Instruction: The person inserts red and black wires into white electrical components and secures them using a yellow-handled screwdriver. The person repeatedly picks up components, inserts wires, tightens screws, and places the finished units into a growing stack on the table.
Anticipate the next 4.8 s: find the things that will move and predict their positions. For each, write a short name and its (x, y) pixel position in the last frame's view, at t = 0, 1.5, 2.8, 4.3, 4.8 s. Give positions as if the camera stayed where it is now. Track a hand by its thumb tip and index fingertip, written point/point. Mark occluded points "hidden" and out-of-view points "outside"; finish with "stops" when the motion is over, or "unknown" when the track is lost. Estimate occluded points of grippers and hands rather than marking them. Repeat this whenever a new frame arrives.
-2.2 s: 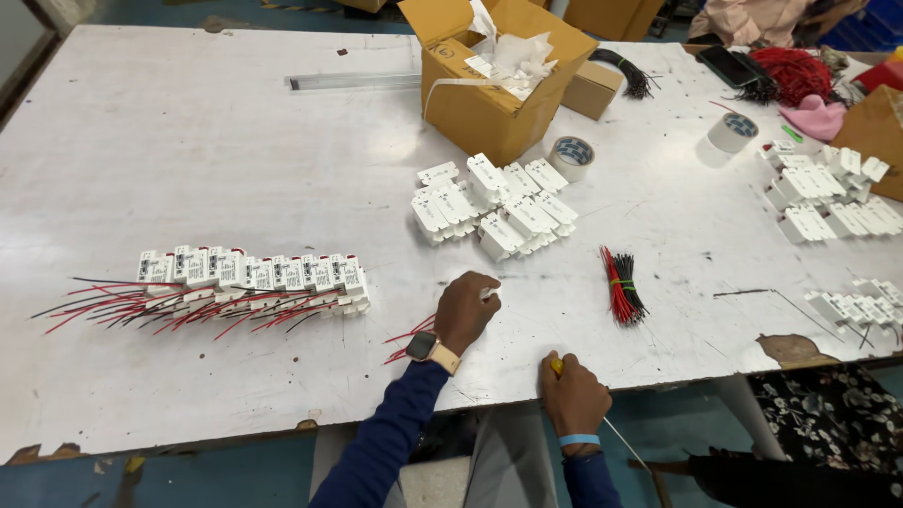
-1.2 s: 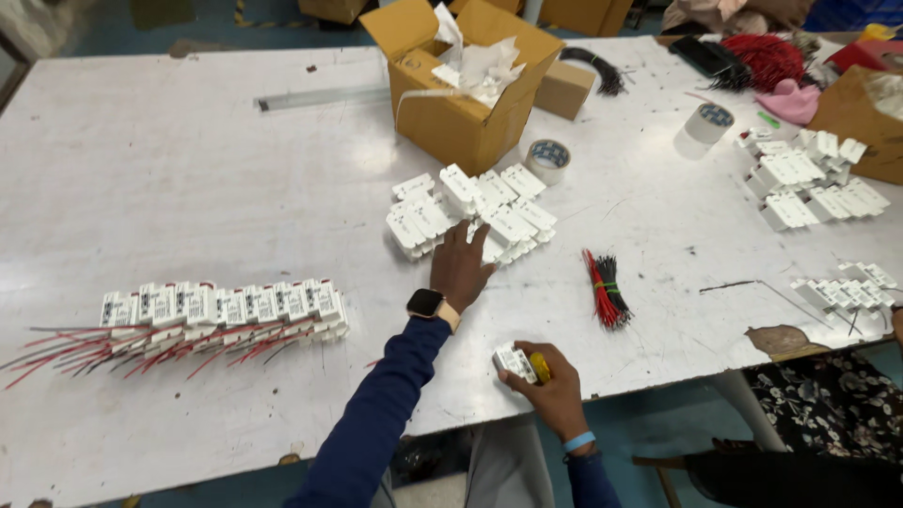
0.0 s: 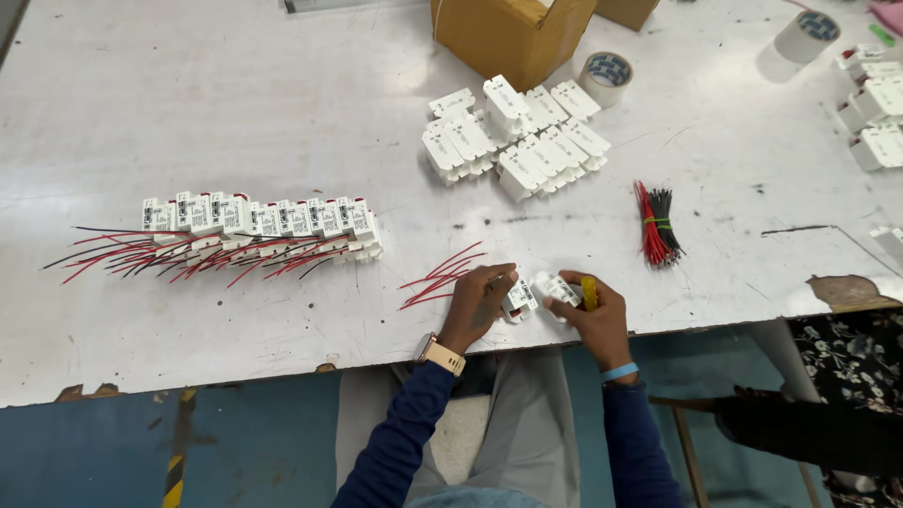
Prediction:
yellow-handled screwdriver: (591, 296) (581, 341) (590, 302) (637, 294) (606, 325)
white electrical component: (555, 291) (545, 294) (543, 299) (583, 313) (566, 283)
white electrical component: (518, 296) (519, 306) (516, 301) (565, 300) (552, 301)
left hand: (517, 275)/(517, 266) (539, 335)/(511, 276) (513, 172)/(524, 163) (569, 343)/(558, 280) (552, 334)/(550, 295)
right hand: (550, 301)/(563, 276) (541, 316)/(543, 290) (566, 280)/(556, 291) (584, 292)/(566, 271) (559, 282)/(572, 268)

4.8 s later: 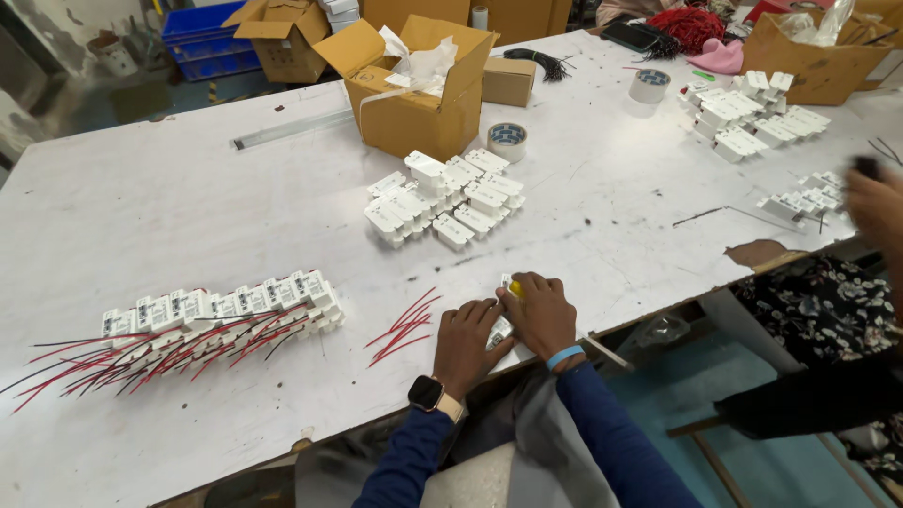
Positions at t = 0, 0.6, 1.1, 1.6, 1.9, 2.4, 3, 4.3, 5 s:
yellow-handled screwdriver: (559, 320) (546, 298) (544, 296) (550, 294) (558, 291) (563, 296) (680, 261) (666, 293) (582, 273)
white electrical component: (498, 332) (479, 321) (477, 322) (475, 313) stops
banded bundle of red and black wires: (590, 220) (590, 220) (590, 220) (590, 220) (590, 220) (590, 220) (621, 221) (587, 249) (568, 235)
bunch of loose black wires: hidden hidden hidden hidden hidden hidden hidden (602, 259) (510, 265)
bunch of loose red wires: (402, 327) (402, 327) (402, 327) (402, 327) (409, 314) (403, 317) (401, 321) (386, 315) (386, 315)
left hand: (514, 342)/(501, 305) (505, 338)/(474, 299) (505, 342)/(488, 293) (494, 340)/(483, 295) (407, 330)/(397, 315) (389, 322)/(391, 321) (402, 332)/(394, 322) (590, 269)/(596, 240) (422, 268)/(427, 254)
right hand: (506, 293)/(515, 278) (502, 304)/(492, 289) (506, 306)/(497, 292) (508, 291)/(506, 274) (515, 277)/(518, 265) (522, 278)/(525, 266) (629, 253)/(635, 250) (617, 288)/(614, 277) (556, 275)/(545, 267)

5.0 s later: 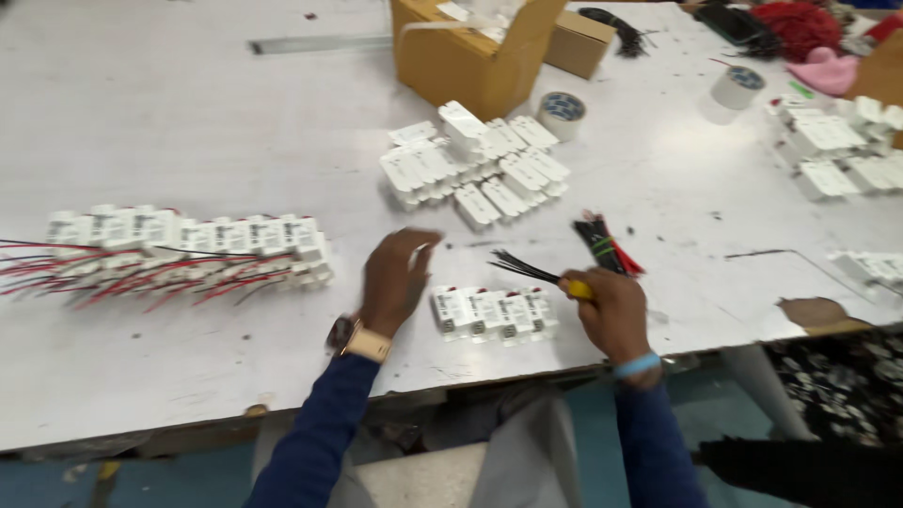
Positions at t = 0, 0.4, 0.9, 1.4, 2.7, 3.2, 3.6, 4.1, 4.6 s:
yellow-handled screwdriver: (607, 296) (560, 271) (562, 272) (522, 267) (460, 282) (558, 257) (559, 269) (490, 282) (483, 267)
bunch of loose black wires: (529, 270) (475, 262) (479, 259) (463, 258) stops
single black wire: hidden hidden hidden hidden hidden hidden (485, 242) (419, 294) (418, 316)
left hand: (430, 251)/(439, 237) (389, 298)/(381, 301) (389, 287)/(387, 285) (419, 325)/(414, 322) (429, 335)/(428, 327) (423, 333)/(432, 323) (424, 334)/(430, 324) (417, 313)/(419, 293) (410, 320)/(409, 315)
right hand: (577, 291)/(566, 280) (512, 266)/(507, 251) (506, 264)/(508, 249) (579, 224)/(547, 287) (486, 224)/(487, 283) (481, 243)/(497, 234) (501, 252)/(511, 250) (440, 303)/(431, 285) (538, 199)/(511, 264)

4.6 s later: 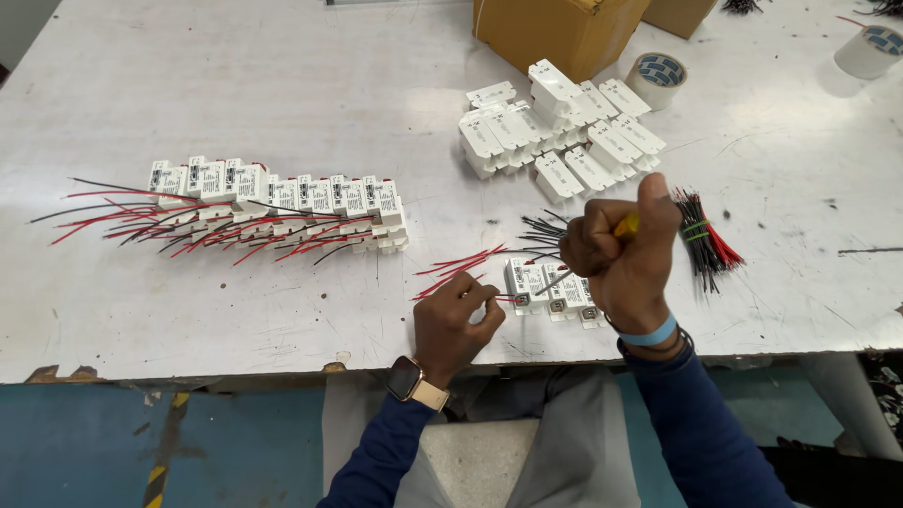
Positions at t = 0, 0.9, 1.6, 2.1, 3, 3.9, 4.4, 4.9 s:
yellow-handled screwdriver: (593, 253) (566, 252) (559, 257) (562, 265) (681, 321) (679, 333) (668, 321) (688, 335)
white electrical component: (525, 284) (525, 284) (525, 284) (525, 284) (514, 300) (502, 295) (274, 200) (278, 202)
left hand: (492, 298)/(492, 293) (495, 303)/(495, 299) (496, 305)/(492, 300) (506, 310)/(503, 302) (493, 314)/(485, 311) (524, 333)/(517, 270) (305, 215)/(302, 166) (342, 210)/(347, 170)
right hand: (677, 181)/(624, 252) (621, 189)/(592, 253) (614, 194)/(582, 258) (608, 197)/(577, 259) (614, 265)/(634, 277) (615, 274)/(635, 282) (610, 271)/(630, 279) (616, 275)/(633, 280)

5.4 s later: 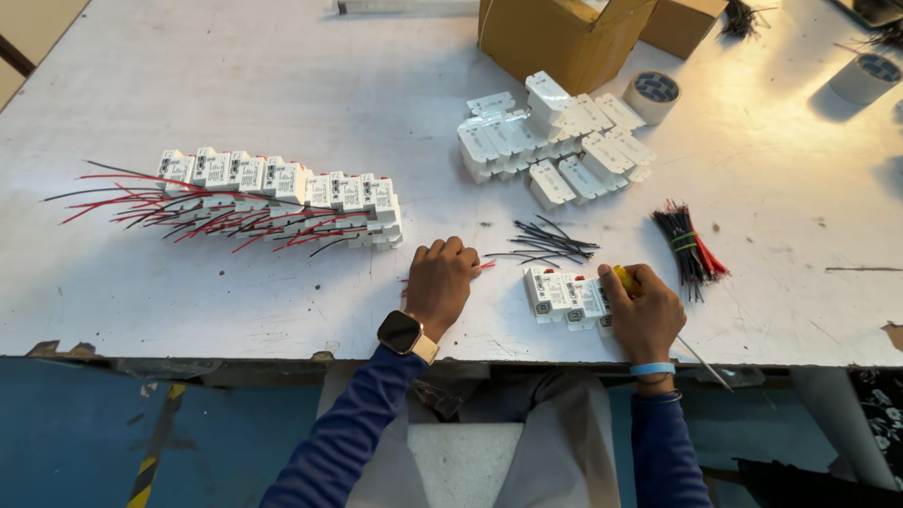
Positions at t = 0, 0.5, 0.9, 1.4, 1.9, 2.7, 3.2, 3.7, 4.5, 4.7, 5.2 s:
yellow-handled screwdriver: (669, 327) (657, 322) (654, 276) (560, 259) (554, 260) (721, 405) (721, 447) (722, 500) (636, 253) (644, 254) (619, 259)
single red wire: (484, 265) (515, 294) (497, 304) (494, 302) (494, 299) (499, 302) (499, 309) (495, 309) (485, 311) stops
single black wire: hidden hidden hidden hidden hidden hidden hidden hidden (554, 218) (558, 224) (514, 208)
left hand: (480, 272)/(472, 266) (518, 298)/(516, 292) (503, 305)/(497, 303) (501, 305)/(494, 306) (503, 307)/(496, 307) (515, 305)/(502, 307) (516, 308)/(503, 305) (517, 307)/(505, 275) (508, 296)/(504, 269) (510, 311)/(507, 296) outside/(663, 478)
right hand: (603, 268)/(620, 277) (596, 261)/(616, 273) (671, 227)/(651, 264) (620, 191)/(597, 253) (601, 199)/(592, 252) (701, 291)/(669, 342) unknown

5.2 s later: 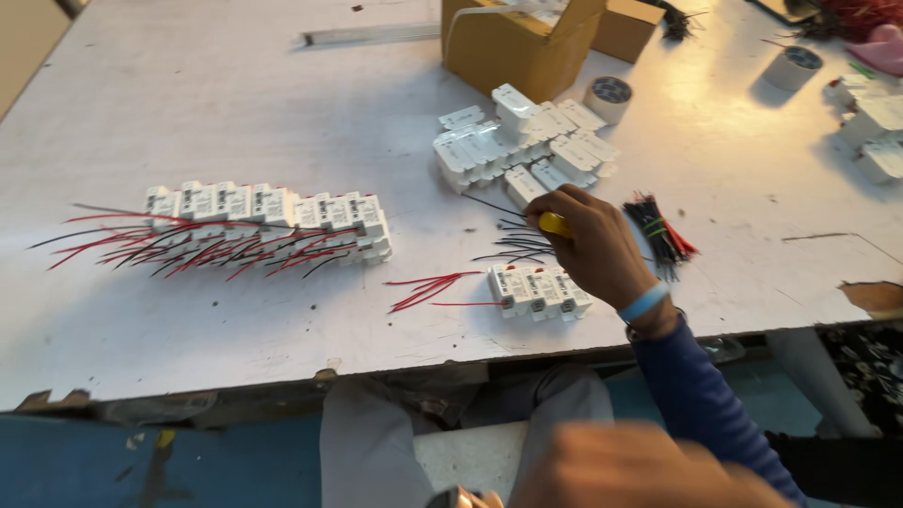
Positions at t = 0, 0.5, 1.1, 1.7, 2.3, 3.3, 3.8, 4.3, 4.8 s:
yellow-handled screwdriver: (600, 243) (569, 247) (562, 245) (542, 253) (536, 253) (669, 257) (650, 300) (643, 302) (642, 298)
white electrical component: (508, 289) (508, 289) (508, 289) (508, 289) (508, 289) (508, 289) (499, 294) (487, 297) (308, 191)
single red wire: (466, 303) (466, 303) (466, 303) (466, 303) (466, 303) (466, 303) (438, 300) (411, 296) hidden
single black wire: (497, 206) (494, 255) (491, 293) (494, 294) (492, 293) hidden hidden (411, 319) hidden
left hand: (645, 460)/(661, 406) (483, 266)/(487, 256) (488, 295)/(486, 286) (490, 296)/(488, 288) (494, 302)/(491, 292) (483, 313)/(471, 296) (486, 307)/(489, 289) (502, 316)/(485, 278) (334, 194)/(308, 180)
right hand: (542, 230)/(530, 213) (508, 253)/(518, 236) (615, 178)/(592, 243) (586, 190)/(571, 249) (571, 191)/(567, 249) (659, 199)/(648, 256) (581, 251)/(607, 270) stops

